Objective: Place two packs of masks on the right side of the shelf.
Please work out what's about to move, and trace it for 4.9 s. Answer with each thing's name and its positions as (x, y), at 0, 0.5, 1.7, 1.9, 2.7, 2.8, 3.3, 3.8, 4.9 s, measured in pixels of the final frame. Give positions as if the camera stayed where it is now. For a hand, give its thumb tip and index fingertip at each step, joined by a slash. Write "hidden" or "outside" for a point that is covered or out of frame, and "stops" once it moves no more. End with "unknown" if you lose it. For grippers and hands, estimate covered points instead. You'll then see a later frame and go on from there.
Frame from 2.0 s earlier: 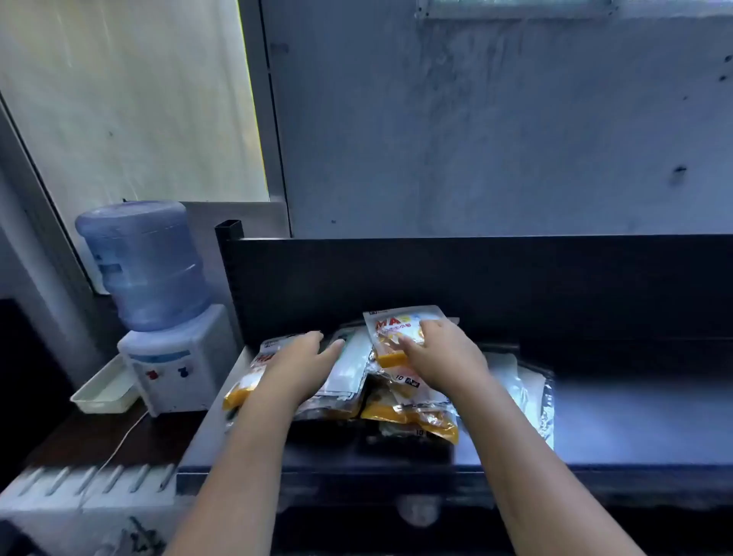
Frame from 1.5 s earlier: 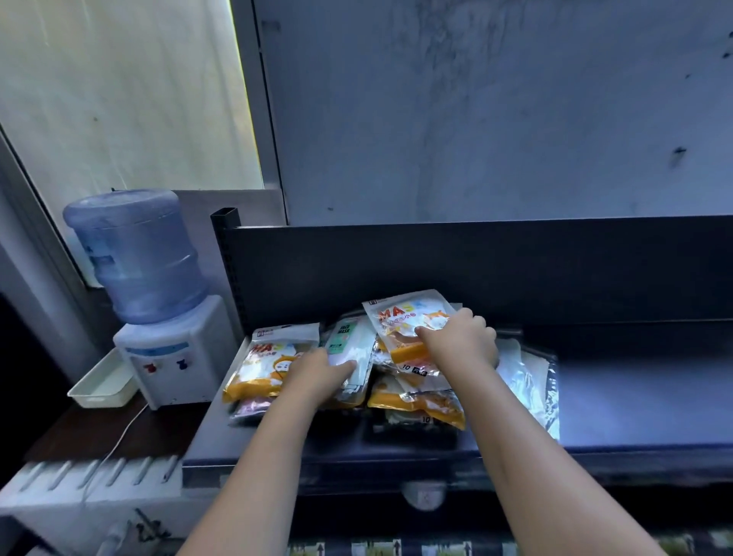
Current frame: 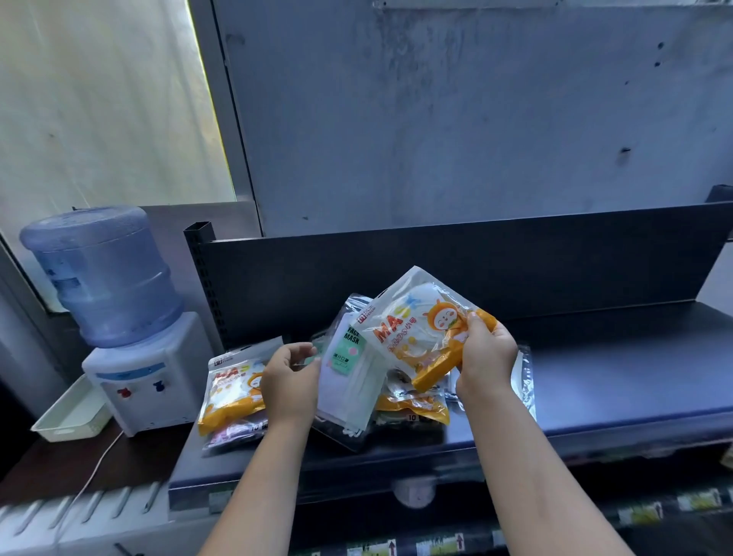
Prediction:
orange and white cartoon mask pack: (421, 327) (438, 333) (692, 335) (704, 328) (724, 332) (720, 330) (711, 328) (714, 324) hidden
clear mask pack with green label: (349, 369) (359, 356) (654, 346) (669, 337) (721, 325) (723, 323) outside outside (723, 327)
left hand: (318, 360)/(314, 352) (328, 350)/(332, 336) (606, 377)/(590, 339) (618, 367)/(610, 330) (704, 354)/(668, 341) (701, 352)/(667, 337) (716, 356)/(672, 338) (697, 351)/(657, 337) (444, 331)/(408, 314)
right hand: (473, 317)/(465, 318) (488, 333)/(483, 336) outside outside outside outside outside outside (457, 330)/(457, 315)

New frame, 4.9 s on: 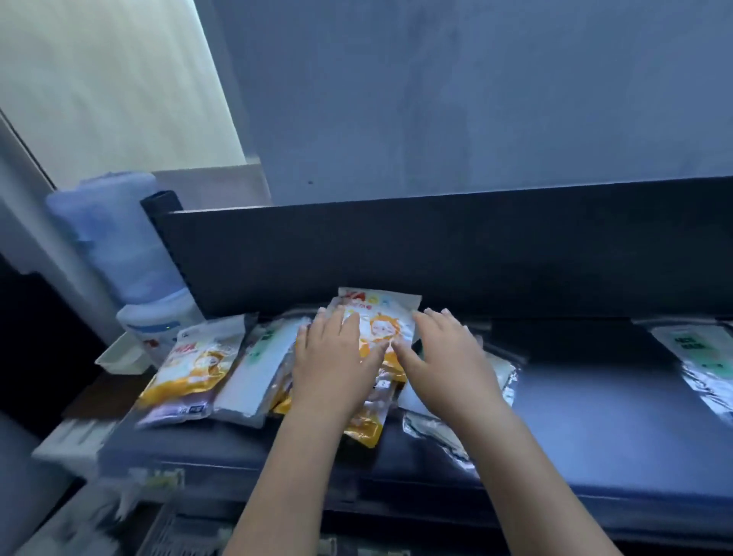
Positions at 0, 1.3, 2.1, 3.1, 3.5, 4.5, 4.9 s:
orange and white cartoon mask pack: (374, 327) (370, 322) (381, 312) (655, 355) outside outside outside
clear mask pack with green label: (259, 367) (261, 367) (264, 364) (544, 372) (699, 420) outside outside
left hand: (385, 336)/(356, 308) (285, 361)/(264, 344) (258, 336)/(263, 323) (509, 376)/(495, 311) (647, 436)/(620, 356) (719, 388)/(713, 363) outside
right hand: (397, 337)/(415, 315) (385, 348)/(429, 299) (382, 326)/(401, 296) (697, 381)/(706, 340) outside outside outside

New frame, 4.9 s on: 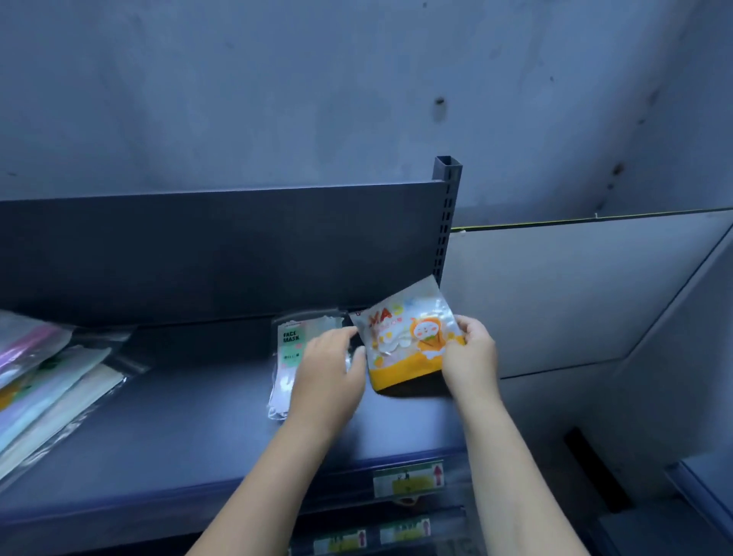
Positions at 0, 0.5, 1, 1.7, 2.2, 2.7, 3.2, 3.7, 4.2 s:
orange and white cartoon mask pack: (410, 336) (400, 335) (400, 331) (386, 326) (415, 327) stops
left hand: (358, 351)/(354, 331) (394, 374)/(384, 343) (384, 371)/(383, 352) (385, 360)/(366, 349) (295, 336)/(285, 312) (201, 356)/(188, 326) (88, 362)/(96, 330) outside outside
right hand: (449, 340)/(441, 322) (448, 348)/(447, 341) (452, 359)/(443, 329) (411, 331)/(426, 301) (311, 319)/(332, 294) (221, 350)/(253, 319) (115, 343)/(154, 312) outside outside

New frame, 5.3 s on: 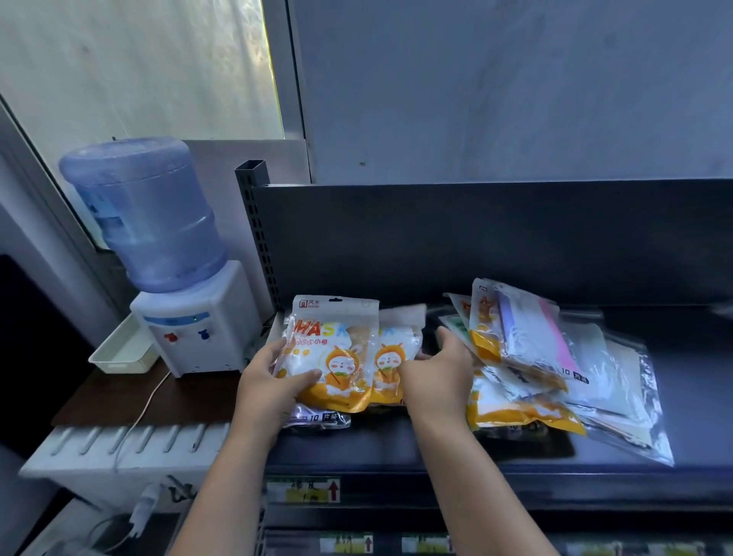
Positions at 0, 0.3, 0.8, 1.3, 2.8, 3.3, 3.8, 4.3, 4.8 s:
orange and white cartoon mask pack: (329, 353) (330, 343) (396, 314) (632, 312) outside outside outside outside outside
orange and white cartoon mask pack: (393, 355) (390, 343) (484, 310) outside outside outside outside outside hidden
left hand: (321, 376)/(293, 341) (323, 369)/(297, 331) (382, 335)/(358, 302) (645, 331)/(599, 288) outside outside outside outside outside
right hand: (409, 366)/(431, 332) (396, 335)/(405, 320) (530, 303)/(527, 288) outside outside outside outside outside outside

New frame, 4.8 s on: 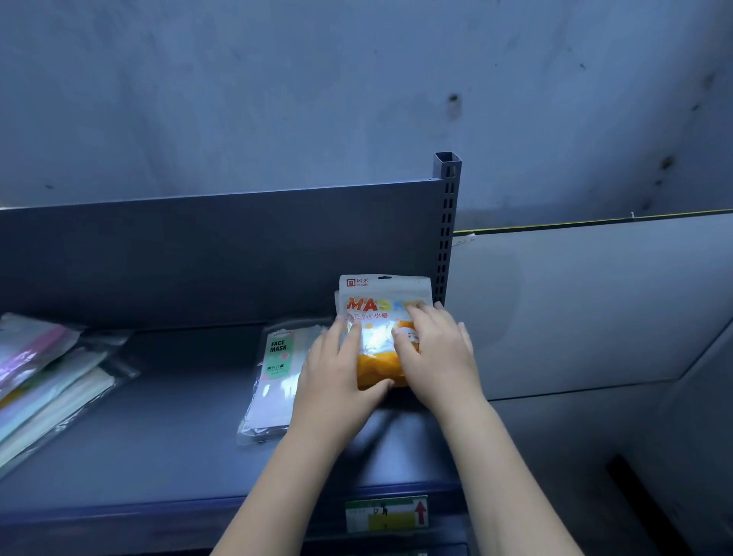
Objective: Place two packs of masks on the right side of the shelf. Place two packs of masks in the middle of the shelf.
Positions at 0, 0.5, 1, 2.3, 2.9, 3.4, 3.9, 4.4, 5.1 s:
pink and purple mask pack: outside outside outside outside outside outside outside outside (2, 394)
pink and blue mask pack: outside outside outside outside outside outside outside outside (82, 389)
left hand: (388, 380)/(359, 321) (288, 341)/(266, 301) (136, 342)/(132, 305) outside outside outside outside outside outside
right hand: (397, 328)/(408, 309) (312, 327)/(334, 294) (168, 346)/(210, 314) outside outside outside outside outside (35, 425)/(19, 413)

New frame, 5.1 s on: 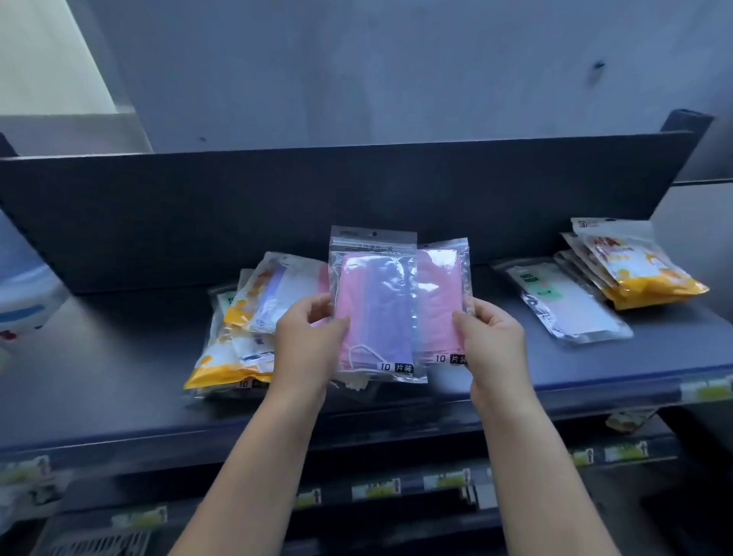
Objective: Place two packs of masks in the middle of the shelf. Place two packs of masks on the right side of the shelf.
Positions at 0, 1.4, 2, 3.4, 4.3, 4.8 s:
pink and purple mask pack: (376, 307) (489, 297) (478, 309) stops
pink and blue mask pack: (439, 304) (504, 300) hidden hidden hidden hidden
pink, white and purple mask pack: (289, 293) (289, 293) (289, 293) (289, 306) (426, 278) (482, 296)
orange and white cartoon mask pack: (249, 300) (249, 300) (249, 300) (247, 303) (339, 280) hidden
left hand: (345, 318)/(338, 296) (462, 306)/(444, 291) (471, 287)/(439, 270) (233, 305)/(228, 283) (302, 278)/(304, 254) unknown
right hand: (455, 323)/(441, 314) (534, 282)/(556, 285) (505, 272)/(500, 259) (314, 325)/(336, 296) (459, 279)/(455, 264) (521, 286)/(508, 278)

